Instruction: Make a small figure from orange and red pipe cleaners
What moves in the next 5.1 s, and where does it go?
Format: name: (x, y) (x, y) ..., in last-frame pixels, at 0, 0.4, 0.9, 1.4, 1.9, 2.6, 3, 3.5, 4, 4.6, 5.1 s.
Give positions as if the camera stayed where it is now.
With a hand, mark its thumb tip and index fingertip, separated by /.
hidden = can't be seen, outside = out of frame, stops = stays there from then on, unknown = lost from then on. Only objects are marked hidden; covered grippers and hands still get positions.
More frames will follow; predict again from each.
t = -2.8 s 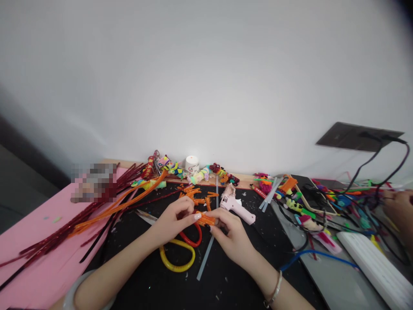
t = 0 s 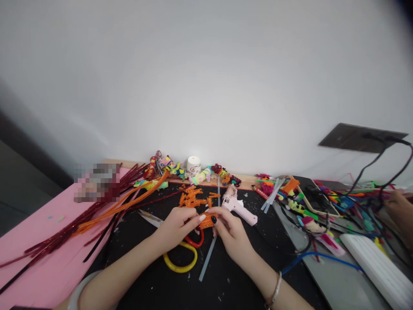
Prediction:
left hand: (203, 216)/(196, 230) (203, 214)/(195, 229) (205, 218)/(196, 235) (202, 214)/(197, 234) (201, 227)/(194, 233) (201, 227)/(194, 233) (200, 230)/(196, 233) stops
right hand: (216, 220)/(207, 213) (214, 223)/(206, 215) (209, 229)/(202, 216) (209, 228)/(203, 217) (210, 227)/(204, 218) (211, 226)/(205, 218) (211, 226)/(205, 218) (212, 226)/(204, 216) (212, 228)/(204, 216) stops

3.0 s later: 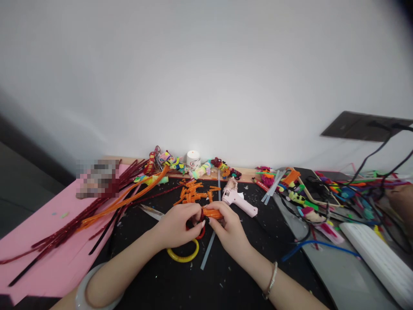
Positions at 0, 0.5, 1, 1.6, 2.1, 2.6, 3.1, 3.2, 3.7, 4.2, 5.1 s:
orange and dark red pipe cleaner figure: (209, 214) (210, 212) (210, 212) (211, 213) (212, 215) (214, 211) (215, 207) (215, 208) stops
left hand: (201, 222)/(197, 225) (202, 221)/(195, 224) (201, 221)/(196, 225) (202, 222)/(199, 225) (202, 223)/(202, 224) (202, 222)/(203, 222) (197, 202)/(197, 198) (198, 200)/(196, 194) (204, 211)/(200, 216) (204, 218)/(201, 222) (205, 217)/(199, 223)
right hand: (212, 218)/(205, 211) (212, 218)/(205, 209) (213, 220)/(205, 209) (210, 221)/(206, 211) (211, 221)/(207, 212) (212, 215)/(211, 208) (212, 212)/(212, 203) (212, 213)/(212, 203) (213, 213)/(212, 204) (212, 214)/(212, 206) (211, 218)/(210, 208)

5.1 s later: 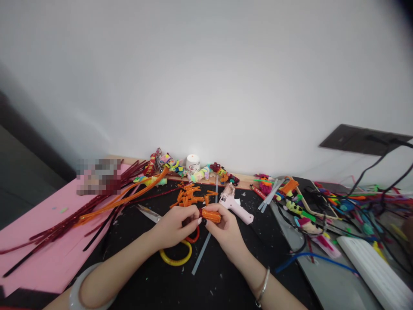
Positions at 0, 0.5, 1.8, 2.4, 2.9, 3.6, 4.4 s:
left hand: (200, 221)/(194, 226) (201, 222)/(195, 228) (199, 222)/(194, 228) (199, 220)/(193, 228) (198, 216)/(193, 220) (197, 214)/(196, 217) (197, 217)/(194, 220)

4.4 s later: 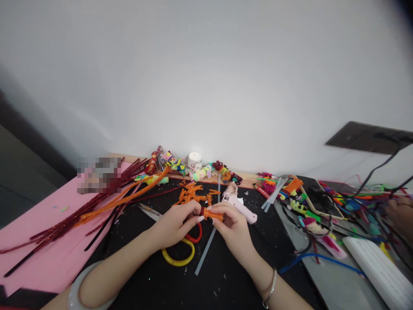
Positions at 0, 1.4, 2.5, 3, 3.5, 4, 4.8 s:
left hand: (201, 217)/(197, 220) (200, 217)/(193, 222) (200, 218)/(193, 226) (201, 217)/(192, 226) (201, 221)/(192, 226) (201, 220)/(189, 228) (203, 213)/(202, 204)
right hand: (212, 219)/(209, 213) (211, 220)/(207, 212) (210, 220)/(206, 212) (210, 221)/(207, 212) (210, 221)/(205, 212) (210, 222)/(205, 214) (221, 217)/(214, 202)

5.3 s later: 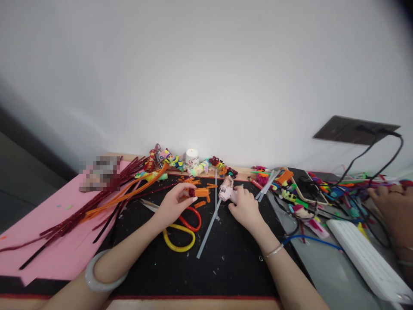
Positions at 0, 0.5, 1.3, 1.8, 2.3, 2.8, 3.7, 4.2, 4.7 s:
pale pink hot glue gun with glue stick: (229, 193) (227, 188) (223, 198) (223, 200) (222, 201) (223, 200) (224, 198) (222, 199) (225, 195)
right hand: (234, 203)/(235, 190) (226, 196)/(225, 190) (218, 207)/(222, 213) (219, 208)/(217, 207) (219, 209)/(222, 210) (220, 208)/(222, 209) (219, 207)/(219, 207) (219, 208)/(218, 209) (222, 204)/(227, 212)

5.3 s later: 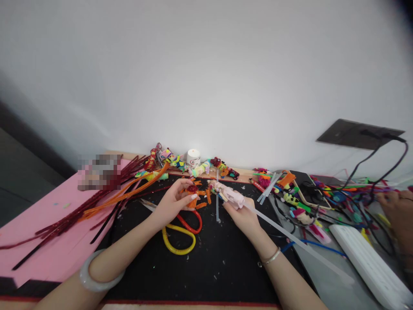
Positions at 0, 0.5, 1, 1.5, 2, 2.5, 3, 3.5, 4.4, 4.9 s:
pale pink hot glue gun with glue stick: (229, 194) (230, 194) (229, 194) (227, 194) (227, 194) (227, 194) (227, 194) (227, 194) (220, 204) (219, 205)
left hand: (196, 195)/(193, 186) (193, 190)/(196, 182) (193, 190)/(197, 185) (187, 185)/(186, 180) (188, 185)/(186, 184) (189, 185)/(187, 184) (189, 185)/(187, 184) (189, 185)/(187, 183) (193, 187)/(190, 184) (192, 188)/(191, 183)
right hand: (226, 201)/(224, 201) (226, 201)/(223, 198) (226, 201)/(225, 201) (225, 202)/(225, 203) (225, 202)/(225, 202) (225, 202)/(225, 201) (225, 202)/(225, 202) (225, 202)/(225, 202) (219, 212)/(217, 209) (219, 215)/(218, 213)

